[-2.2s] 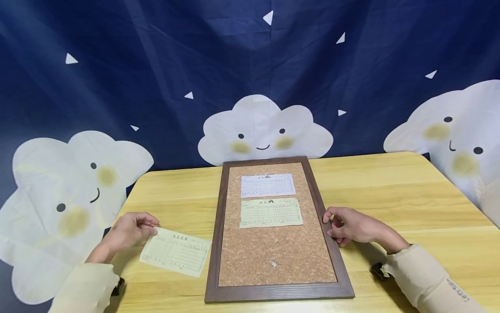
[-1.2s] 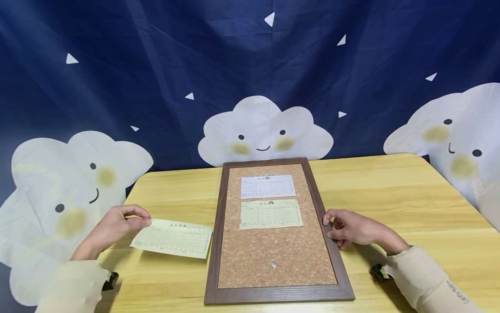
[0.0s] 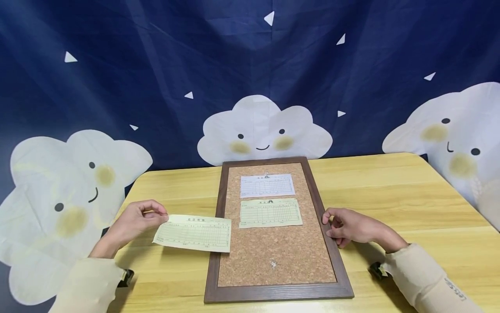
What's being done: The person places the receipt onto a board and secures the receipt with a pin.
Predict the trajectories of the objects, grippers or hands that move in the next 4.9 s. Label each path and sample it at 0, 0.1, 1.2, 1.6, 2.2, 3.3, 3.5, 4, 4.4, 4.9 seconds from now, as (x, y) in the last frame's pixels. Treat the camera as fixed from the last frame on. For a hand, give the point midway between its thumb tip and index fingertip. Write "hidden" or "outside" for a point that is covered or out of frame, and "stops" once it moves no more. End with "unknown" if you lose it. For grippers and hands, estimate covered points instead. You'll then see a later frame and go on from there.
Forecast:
pale yellow paper receipt: (195, 233) (196, 233) (216, 233) (227, 235) (237, 235) (259, 236) (262, 237) (268, 239) (270, 241) (273, 245)
left hand: (164, 218) (165, 218) (183, 221) (194, 223) (203, 223) (225, 224) (227, 225) (234, 226) (237, 227) (239, 231)

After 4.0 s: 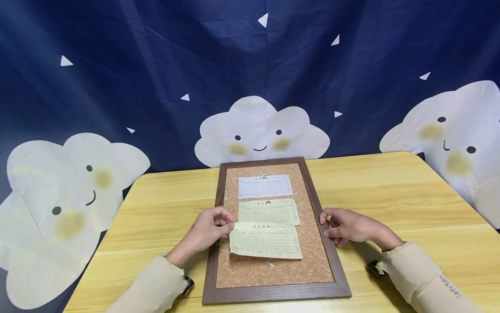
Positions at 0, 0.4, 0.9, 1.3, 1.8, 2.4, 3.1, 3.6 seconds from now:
pale yellow paper receipt: (266, 240) (268, 242) (271, 246) (271, 248) (272, 248) (270, 255) (274, 247) (274, 247)
left hand: (231, 227) (234, 228) (237, 232) (239, 235) stops

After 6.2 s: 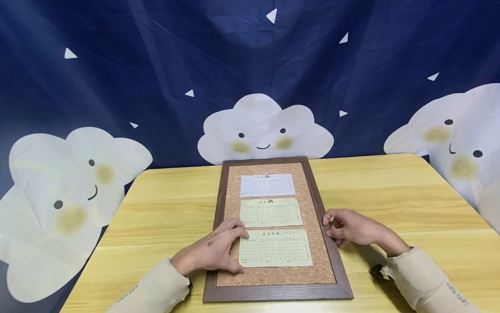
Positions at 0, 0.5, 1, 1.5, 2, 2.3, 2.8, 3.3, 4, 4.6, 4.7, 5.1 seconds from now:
small metal thumbtack: hidden hidden hidden hidden (347, 221) (347, 221) (347, 221) (347, 221) (343, 220) (340, 218) (340, 217) (337, 215)
right hand: (325, 233) (326, 231) (333, 225) (340, 221) (346, 220) (349, 221) (347, 220) (346, 224) (343, 225) (342, 221) (341, 221) (338, 219)

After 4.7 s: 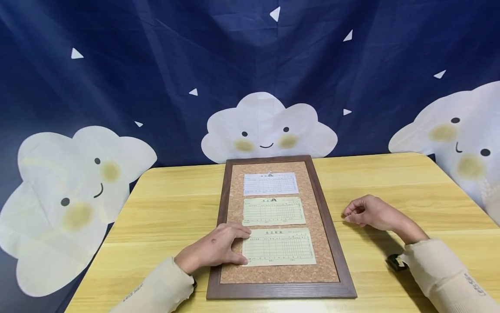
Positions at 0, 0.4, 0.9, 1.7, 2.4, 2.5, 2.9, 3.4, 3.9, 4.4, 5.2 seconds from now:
small metal thumbtack: (344, 217) (340, 214) (339, 214) (335, 215) (330, 219) (329, 219) (324, 217) (319, 218) (314, 220) (311, 221) (305, 220)
right hand: (345, 220) (341, 218) (342, 217) (337, 215) (333, 221) (330, 220) (325, 219) (321, 223) (317, 225) (311, 224) (305, 223)

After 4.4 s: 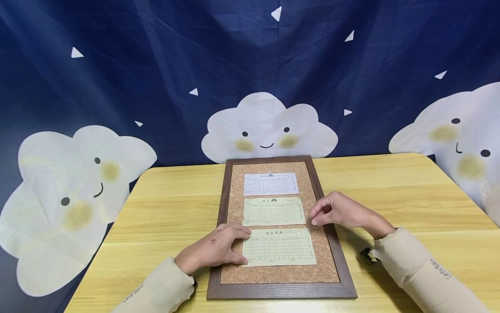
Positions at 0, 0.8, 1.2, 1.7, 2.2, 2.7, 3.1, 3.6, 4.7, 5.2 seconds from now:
small metal thumbtack: (311, 221) (305, 220) (299, 220) (292, 222) (286, 224) (280, 226) (276, 228) stops
right hand: (312, 224) (306, 223) (300, 221) (293, 223) (287, 226) (279, 229) (277, 231) stops

